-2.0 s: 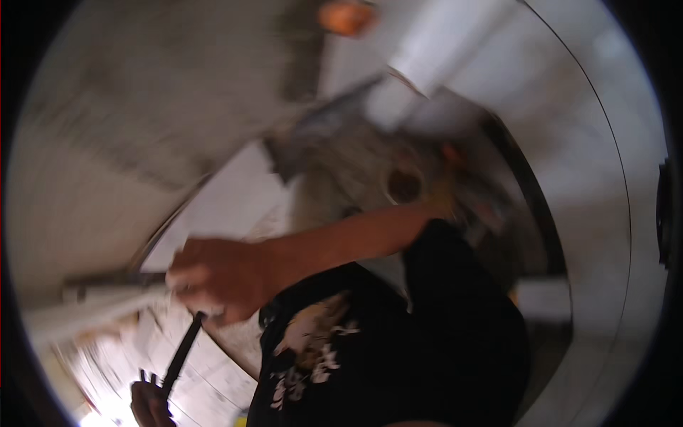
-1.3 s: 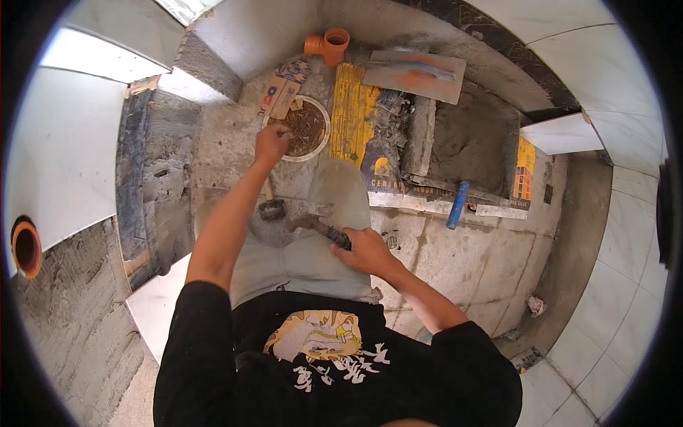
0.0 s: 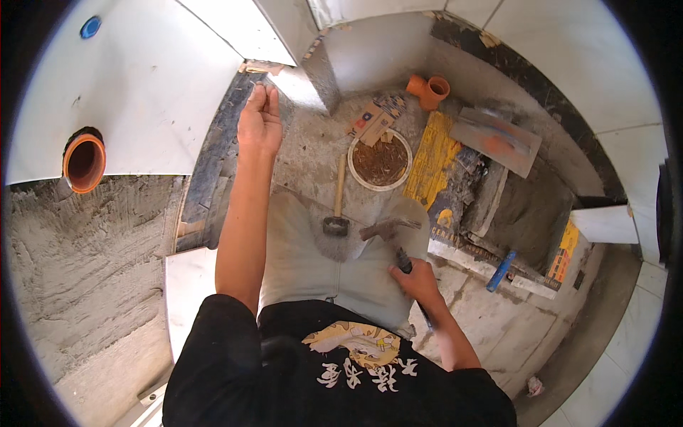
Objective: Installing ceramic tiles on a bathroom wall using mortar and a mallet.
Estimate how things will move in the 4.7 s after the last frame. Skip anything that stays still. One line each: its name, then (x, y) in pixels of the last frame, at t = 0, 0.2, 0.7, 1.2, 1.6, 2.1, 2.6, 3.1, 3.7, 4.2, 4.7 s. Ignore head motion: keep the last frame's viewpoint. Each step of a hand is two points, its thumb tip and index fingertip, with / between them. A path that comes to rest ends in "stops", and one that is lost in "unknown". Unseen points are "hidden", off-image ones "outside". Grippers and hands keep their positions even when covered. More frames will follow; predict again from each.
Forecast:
claw hammer with black handle: (402, 259) (395, 252) (328, 182) (301, 143) (295, 140) (289, 137) (282, 133) (279, 132) (298, 141) (318, 151) (300, 160)
small metal nail: (264, 88) (256, 88) (258, 93) (253, 87) (251, 83) (249, 82) (242, 82) hidden hidden hidden hidden
left hand: (258, 88)/(261, 85) (249, 83)/(252, 79) (250, 82)/(254, 80) (245, 82)/(249, 77) (242, 81)/(244, 78) (242, 82)/(244, 78) (237, 82)/(238, 77) (235, 80)/(239, 74) (242, 91)/(243, 83) (211, 136)/(219, 124) (206, 75)/(222, 65)
right hand: (391, 269)/(400, 271) (383, 265)/(395, 261) (306, 189)/(311, 196) (281, 147)/(289, 161) (275, 144)/(282, 157) (271, 142)/(276, 156) (267, 135)/(272, 149) (264, 136)/(266, 143) (278, 145)/(283, 153) (299, 162)/(306, 172) (287, 170)/(295, 180)

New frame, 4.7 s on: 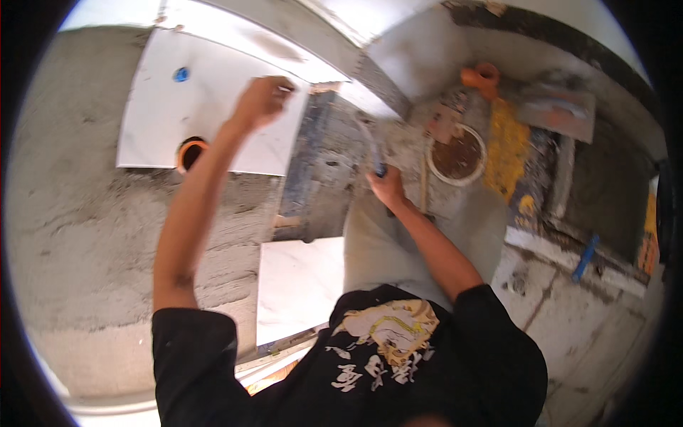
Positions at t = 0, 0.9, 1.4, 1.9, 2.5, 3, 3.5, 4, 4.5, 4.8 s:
claw hammer with black handle: (379, 162) (381, 154) (354, 152) (326, 150) (327, 153) (324, 149) (360, 179) (445, 186) (498, 208) (494, 201)
left hand: (281, 100)/(293, 91) (307, 98)/(308, 97) (301, 100)/(303, 101) (303, 102)/(304, 101) (304, 103)/(305, 101) (301, 104)/(304, 102) (302, 104)/(306, 100) (394, 184)/(393, 183) (452, 173)/(452, 175) (447, 226)/(445, 225)
right hand: (369, 172)/(378, 180) (370, 168)/(377, 177) (340, 166)/(349, 179) (310, 162)/(317, 173) (308, 161)/(315, 171) (306, 164)/(312, 174) (346, 181)/(354, 194) (430, 189)/(434, 195) (487, 203)/(489, 209) (481, 203)/(483, 208)

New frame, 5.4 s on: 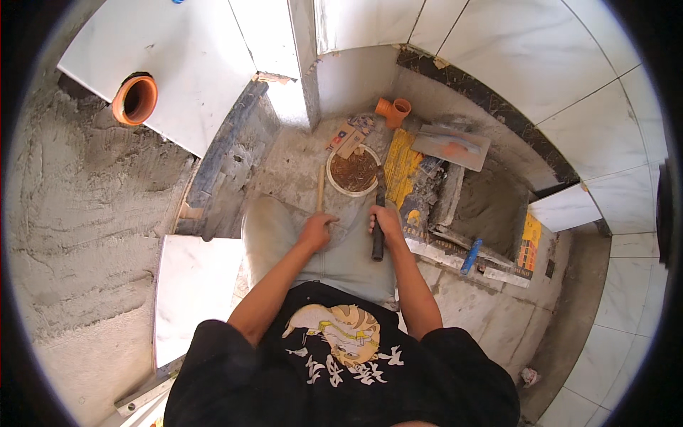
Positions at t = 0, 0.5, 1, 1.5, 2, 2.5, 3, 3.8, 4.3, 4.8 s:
claw hammer with black handle: (380, 203) (395, 207) (398, 194) (394, 196) (402, 199) (395, 197) (379, 203) (318, 129) (314, 121) (311, 118)
left hand: (329, 226)/(335, 219) (278, 245)/(265, 225) (281, 247)/(270, 227) (306, 211)/(304, 202) (352, 185)/(355, 182) (351, 169)/(351, 168) (269, 91)/(272, 91) (266, 86)/(269, 87) stops
right hand: (371, 210)/(371, 213) (387, 204)/(387, 207) (390, 196)/(390, 200) (388, 197)/(388, 200) (393, 204)/(395, 207) (392, 201)/(392, 203) (374, 214)/(376, 204) (306, 149)/(310, 152) (302, 140)/(307, 143) (299, 136)/(304, 139)

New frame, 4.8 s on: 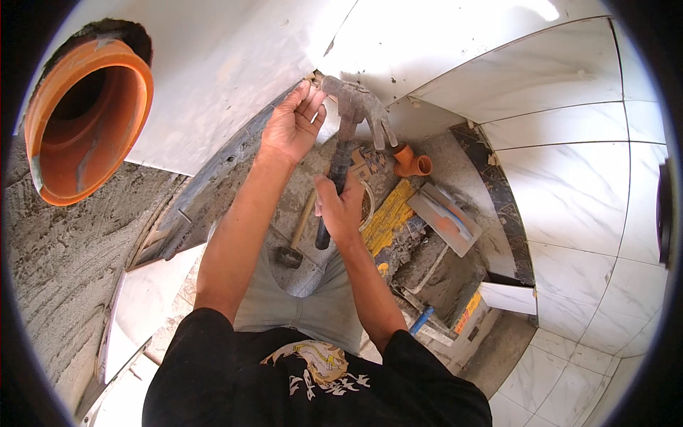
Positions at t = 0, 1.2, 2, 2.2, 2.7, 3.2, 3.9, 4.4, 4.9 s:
claw hammer with black handle: (341, 160) (330, 171) (317, 163) (318, 172) (311, 169) (311, 168) (309, 170) (319, 208) (385, 216)
small metal nail: (309, 84) (307, 84) (301, 87) (306, 85) (299, 83) (300, 84) (295, 82) hidden hidden
left hand: (301, 85)/(305, 85) (300, 84)/(304, 87) (295, 84)/(298, 85) (298, 84)/(301, 86) (293, 81)/(296, 81) (295, 84)/(297, 85) (292, 85)/(294, 83) (292, 85)/(297, 85) (280, 201)/(286, 187)
right hand: (318, 176)/(322, 181) (307, 178)/(311, 182) (297, 172)/(301, 177) (298, 172)/(300, 179) (293, 172)/(296, 180) (288, 176)/(290, 182) (282, 168)/(283, 176) (294, 211)/(296, 216) (374, 223)/(382, 221)

